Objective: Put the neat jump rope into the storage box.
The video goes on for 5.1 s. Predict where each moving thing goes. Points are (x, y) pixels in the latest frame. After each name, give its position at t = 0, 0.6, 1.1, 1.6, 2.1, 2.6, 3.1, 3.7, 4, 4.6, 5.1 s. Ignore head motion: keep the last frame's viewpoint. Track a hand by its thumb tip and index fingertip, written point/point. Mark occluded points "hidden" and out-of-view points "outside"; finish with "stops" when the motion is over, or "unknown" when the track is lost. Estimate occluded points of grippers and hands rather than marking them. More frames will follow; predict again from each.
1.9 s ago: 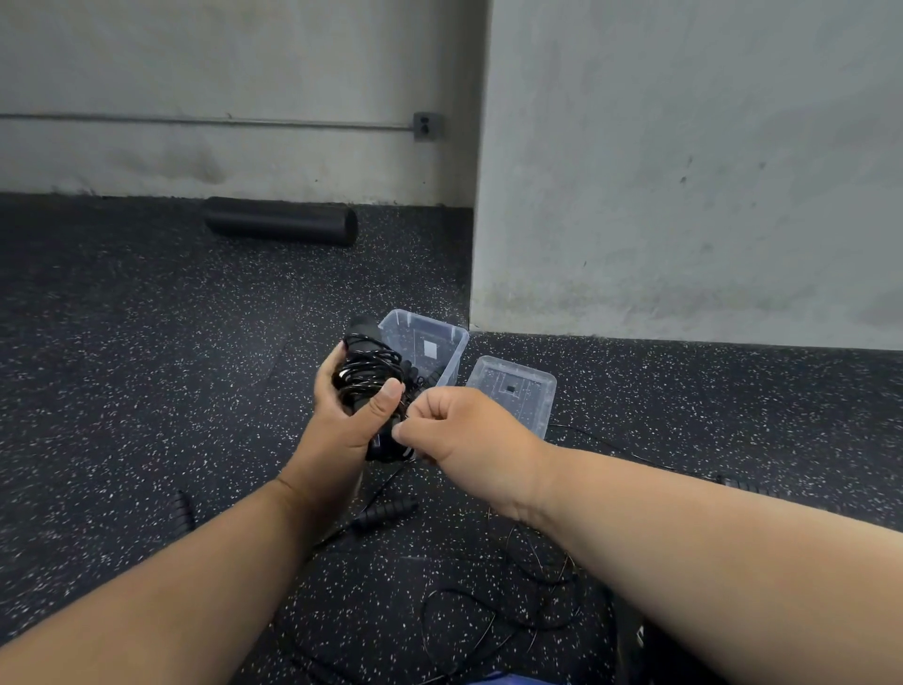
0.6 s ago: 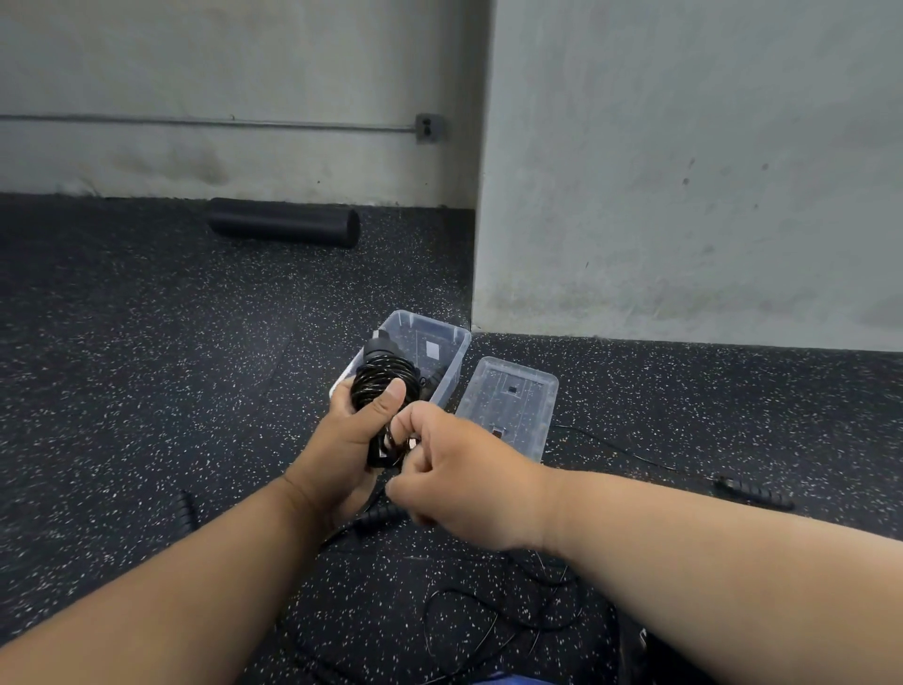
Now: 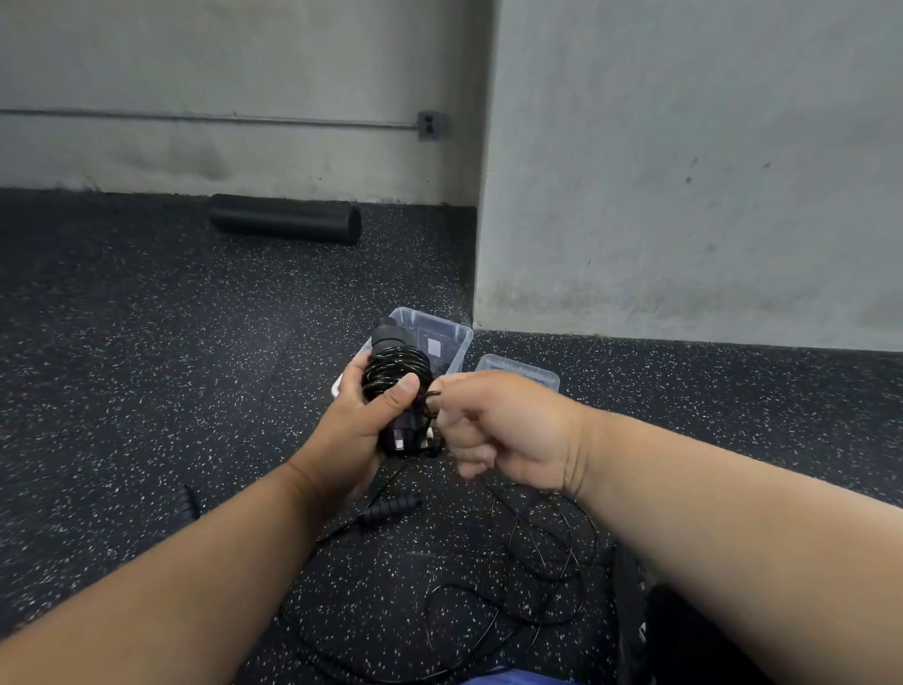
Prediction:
coiled black jump rope: (399, 386) (399, 387) (397, 376) (420, 400) (438, 425) (449, 452) (445, 450) (436, 466) (432, 460) (431, 464) (496, 528)
left hand: (419, 384)/(397, 352) (415, 384)/(424, 382) (413, 363)/(418, 363) (439, 405)/(436, 384) (462, 445)/(453, 389) (478, 472)/(465, 419) (469, 472)/(461, 422) (459, 492)/(447, 413) (451, 481)/(435, 411) (453, 478)/(443, 459) (496, 570)/(537, 482)
right hand: (439, 419)/(456, 409) (427, 431)/(438, 437) (456, 387)/(471, 404) (457, 402)/(457, 407) (486, 350)/(485, 354) (491, 325)/(491, 324) (485, 336)/(476, 321) (559, 278)/(535, 255) (579, 264)/(557, 279) (537, 265)/(517, 275) (524, 299)/(503, 304)

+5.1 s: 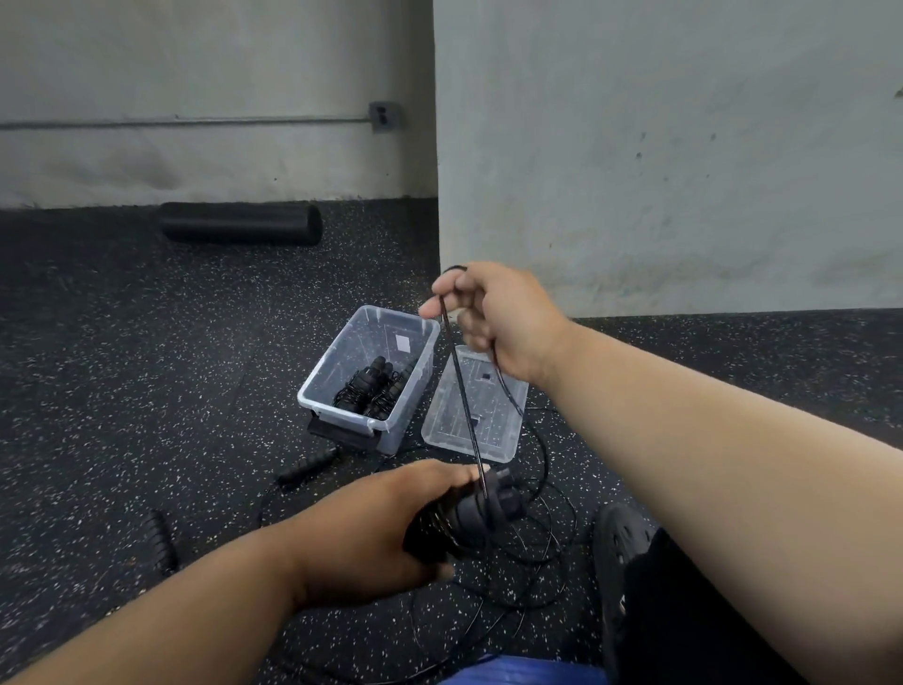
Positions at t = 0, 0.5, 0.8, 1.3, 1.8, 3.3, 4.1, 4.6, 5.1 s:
coiled black jump rope: (449, 525) (378, 487) (423, 541) (361, 417) (309, 393) (405, 524) (455, 551) (346, 416) (321, 405)
left hand: (452, 567)/(489, 474) (405, 505)/(405, 483) (441, 581)/(453, 528) (394, 438)/(384, 384) (324, 388)/(333, 383) (427, 549)/(410, 507) (467, 596)/(472, 515) (374, 427)/(336, 388) (337, 388)/(335, 377)
right hand: (465, 289)/(442, 296) (462, 250)/(449, 245) (363, 290)/(331, 303) (456, 359)/(441, 351) (405, 378)/(390, 359) (383, 345)/(369, 341) (402, 368)/(374, 346) (423, 396)/(405, 382) (398, 376)/(378, 372)

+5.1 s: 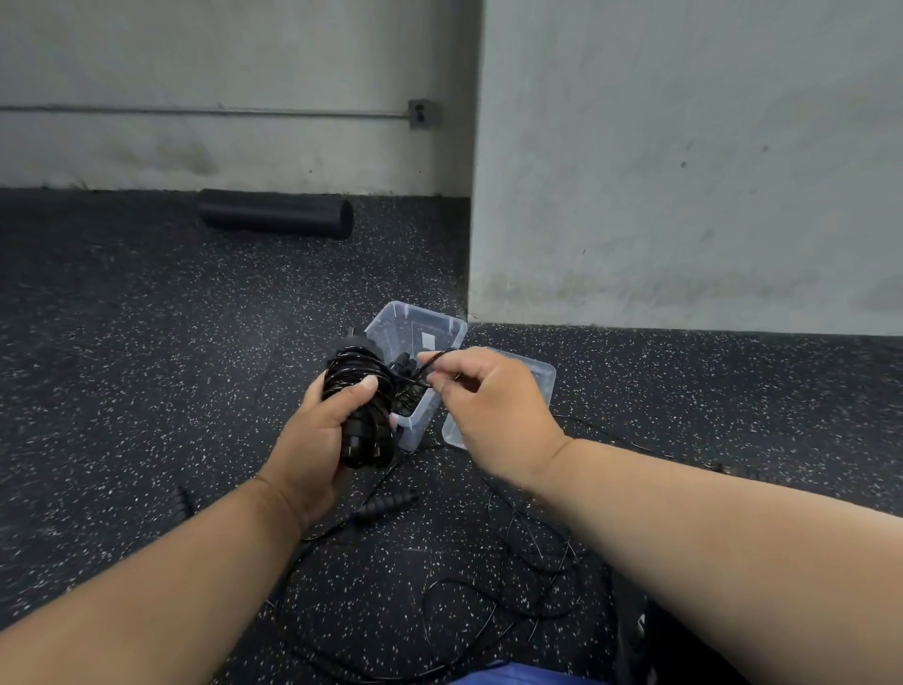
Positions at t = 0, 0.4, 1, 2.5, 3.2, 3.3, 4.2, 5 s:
coiled black jump rope: (360, 398) (372, 402) (374, 398) (374, 393) (378, 395) (381, 396) (387, 397) (378, 388)
left hand: (377, 383)/(373, 372) (385, 386)/(395, 388) (400, 383)/(371, 387) (394, 382)/(354, 384) (407, 378)/(358, 381) (410, 380)/(362, 380) (413, 391)/(368, 380) (408, 380)/(358, 374)
right hand: (438, 375)/(419, 369) (421, 422)/(405, 423) (411, 425)/(418, 421) (416, 415)/(424, 397) (420, 422)/(415, 429) (422, 430)/(419, 432) (412, 405)/(412, 417) (415, 442)/(418, 440)

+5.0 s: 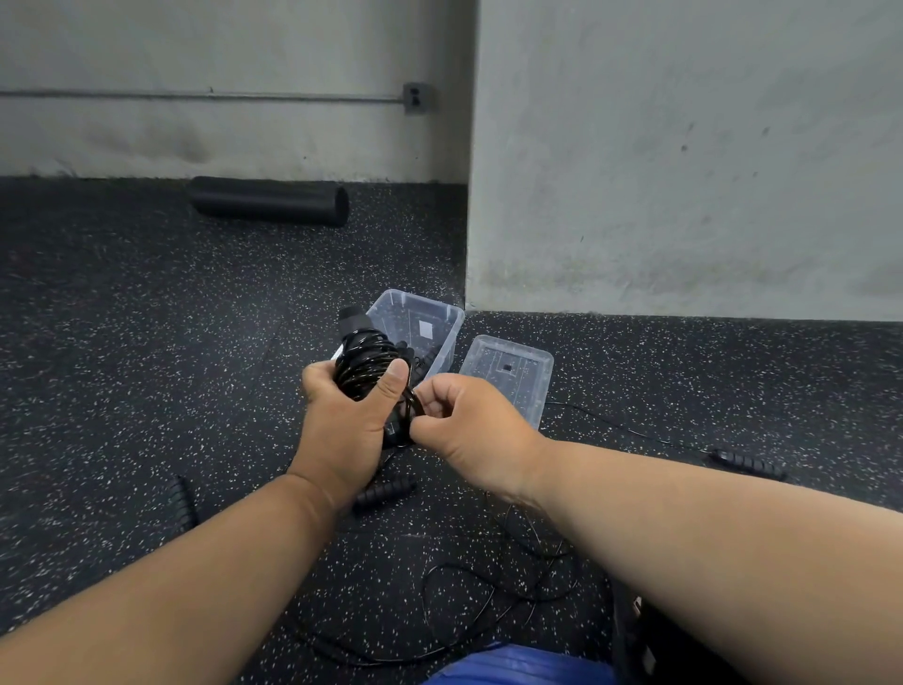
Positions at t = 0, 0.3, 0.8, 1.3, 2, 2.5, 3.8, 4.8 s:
coiled black jump rope: (374, 374) (372, 367) (379, 378) (388, 377) (380, 373) (377, 377) (392, 381) (416, 384)
left hand: (404, 366)/(355, 361) (399, 362)/(362, 357) (399, 373)/(372, 363) (409, 368)/(383, 361) (402, 362)/(363, 361) (413, 368)/(359, 364) (423, 417)/(403, 359) (451, 448)/(434, 400)
right hand: (412, 429)/(415, 426) (400, 424)/(398, 416) (383, 434)/(422, 424) (398, 425)/(414, 429) (398, 422)/(427, 422) (414, 419)/(412, 432) (420, 361)/(425, 375) (443, 422)/(456, 418)

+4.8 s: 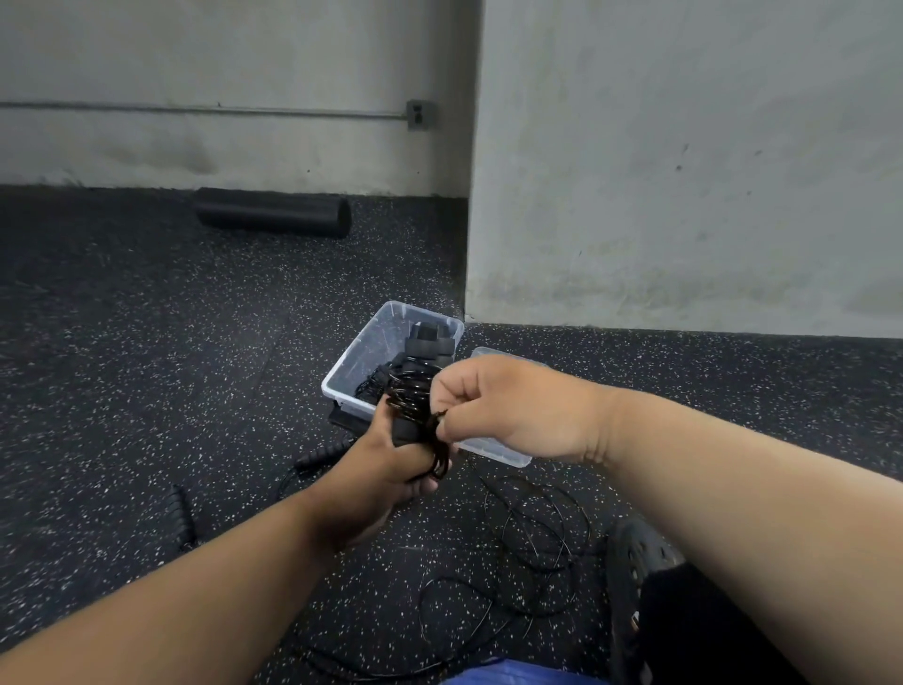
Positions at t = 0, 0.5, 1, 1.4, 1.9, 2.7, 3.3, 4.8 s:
coiled black jump rope: (418, 395) (417, 388) (437, 408) (428, 407) (426, 405) (417, 399) (418, 398) (438, 398)
left hand: (451, 458)/(435, 411) (424, 451)/(430, 402) (444, 410)/(419, 366) (420, 399)/(419, 379) (406, 398)/(414, 395) (395, 387)/(399, 385) (398, 382)/(396, 385) (424, 387)/(431, 415)
right hand: (444, 432)/(457, 429) (442, 380)/(453, 383) (442, 383)/(452, 391) (436, 371)/(440, 380) (445, 405)/(449, 388) (442, 396)/(442, 394) (428, 384)/(436, 381) (465, 388)/(470, 371)

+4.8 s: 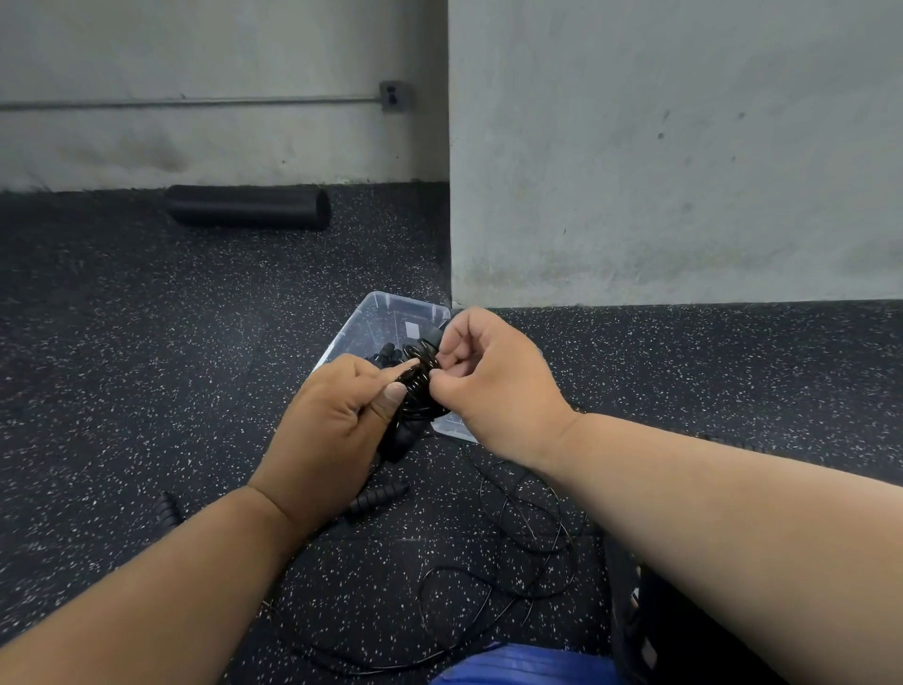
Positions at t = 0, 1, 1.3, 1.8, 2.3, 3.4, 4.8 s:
coiled black jump rope: (412, 391) (390, 402) (391, 409) (388, 401) (382, 396) (384, 398) (382, 385)
left hand: (396, 382)/(407, 410) (392, 378)/(400, 345) (395, 389)/(419, 361) (401, 387)/(403, 348) (396, 382)/(389, 343) (398, 389)/(380, 363) (400, 385)/(378, 348)
right hand: (440, 379)/(444, 361) (427, 383)/(422, 361) (433, 391)/(436, 363) (432, 373)/(435, 355) (429, 367)/(419, 353) (432, 382)/(412, 366) (428, 381)/(427, 367)

